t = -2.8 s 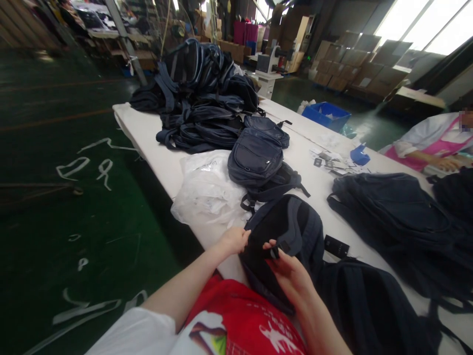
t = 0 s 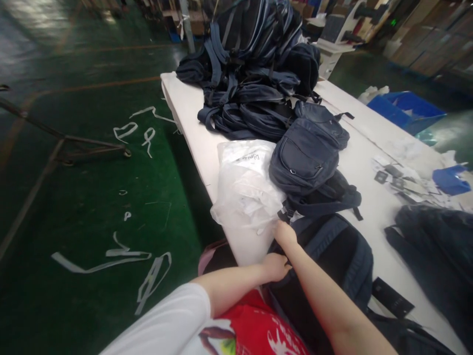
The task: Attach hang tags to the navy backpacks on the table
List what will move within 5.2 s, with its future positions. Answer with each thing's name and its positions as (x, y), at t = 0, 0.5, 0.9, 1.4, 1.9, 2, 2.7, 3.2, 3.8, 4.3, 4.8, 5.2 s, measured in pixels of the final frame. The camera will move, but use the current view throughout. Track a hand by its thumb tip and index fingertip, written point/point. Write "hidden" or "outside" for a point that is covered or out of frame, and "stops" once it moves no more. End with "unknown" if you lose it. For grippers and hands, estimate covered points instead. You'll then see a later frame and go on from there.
navy backpack with black padded back: (324, 271) (319, 273) (318, 278) (327, 283) (324, 274) (324, 274) (322, 271) (315, 267) (315, 271) (321, 270) (320, 273) (318, 273)
white tag strip: hidden (281, 229) (283, 291) (286, 277) (288, 267) (291, 267) (287, 259) (285, 256) (286, 257) (289, 255) (289, 254) (289, 259)
left hand: (292, 267)/(289, 269) (293, 268)/(285, 268) (291, 257)/(285, 257) unknown

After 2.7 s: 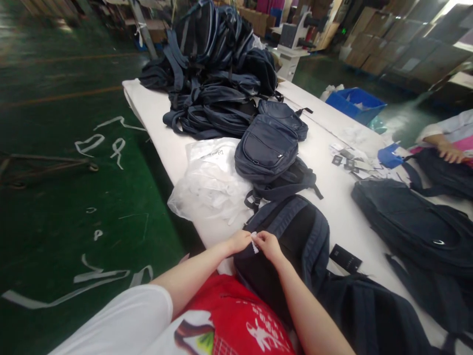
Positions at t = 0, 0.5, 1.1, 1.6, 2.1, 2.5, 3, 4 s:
navy backpack with black padded back: (285, 247) (280, 244) (280, 248) (284, 245) (283, 249) (281, 249) (283, 248) (301, 264)
white tag strip: (254, 242) (253, 240) (253, 240) (257, 238) (256, 238) (256, 241) (246, 233) (250, 234)
left hand: (253, 238)/(253, 246) (254, 237)/(254, 244) (252, 232)/(253, 240) (253, 239)/(255, 243) (252, 239)/(254, 245) (254, 239)/(256, 240) (243, 228)/(242, 231) (321, 292)/(327, 290)
right hand: (253, 237)/(255, 242) (252, 233)/(252, 238) (255, 231)/(252, 234) (255, 226)/(256, 234) (255, 225)/(255, 233) (292, 247)/(287, 249) (338, 321)/(329, 319) (421, 327)/(392, 312)

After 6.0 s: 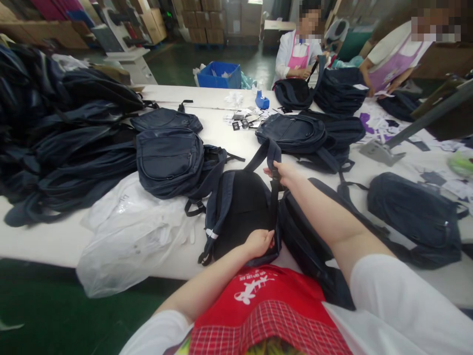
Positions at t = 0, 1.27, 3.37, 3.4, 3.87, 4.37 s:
navy backpack with black padded back: (242, 215) (241, 213) (237, 222) (235, 222) (230, 226) (230, 234)
left hand: (275, 231)/(273, 248) (270, 228)/(273, 233) (243, 235)/(240, 239) (239, 237)/(237, 241) (236, 257)/(227, 261) (234, 264)/(233, 269)
right hand: (273, 161)/(268, 163) (287, 230)/(282, 233) (252, 254)/(258, 253) (252, 254)/(258, 253) (182, 243)/(185, 244) (212, 238)/(215, 241)

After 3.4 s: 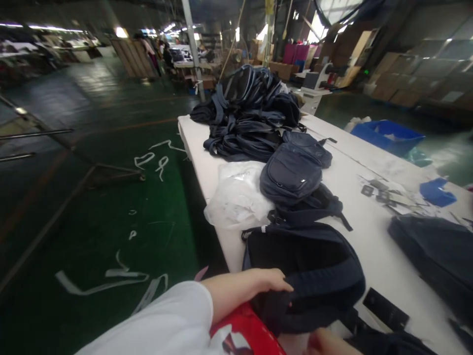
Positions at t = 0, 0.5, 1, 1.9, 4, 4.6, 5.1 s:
navy backpack with black padded back: (303, 276) (295, 272) (286, 278) (282, 276) (298, 287) (295, 282) (295, 282)
white tag strip: (264, 229) (264, 229) (269, 257) (269, 241) stops
white tag strip: hidden hidden hidden (323, 231) hidden (262, 268) (269, 279)
left hand: (295, 294)/(290, 293) (275, 304)/(266, 295) (267, 306)/(262, 307) (268, 300)/(265, 301) unknown
right hand: (300, 333)/(305, 341) (259, 239)/(258, 242) (270, 260)/(270, 265) (322, 226)/(319, 231) (271, 295)/(271, 302) (272, 298)/(272, 303) (271, 278)/(270, 282)

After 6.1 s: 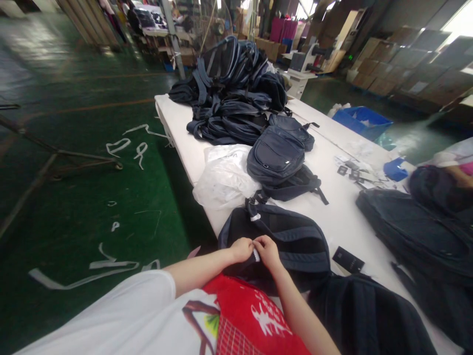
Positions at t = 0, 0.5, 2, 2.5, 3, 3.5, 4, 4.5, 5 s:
navy backpack with black padded back: (276, 247) (276, 248) (274, 251) (276, 251) (287, 247) stops
white tag strip: (256, 217) (256, 217) (256, 217) (258, 222) (260, 228) (263, 236) stops
white tag strip: (256, 251) (256, 256) (291, 261) stops
left hand: (253, 244)/(253, 251) (255, 248)/(254, 255) (247, 253)/(242, 247) (252, 227)/(261, 216) (260, 245)/(261, 227) (259, 235)/(262, 233) (262, 234)/(261, 238) stops
right hand: (255, 241)/(254, 245) (255, 242)/(257, 249) (275, 271)/(272, 272) unknown

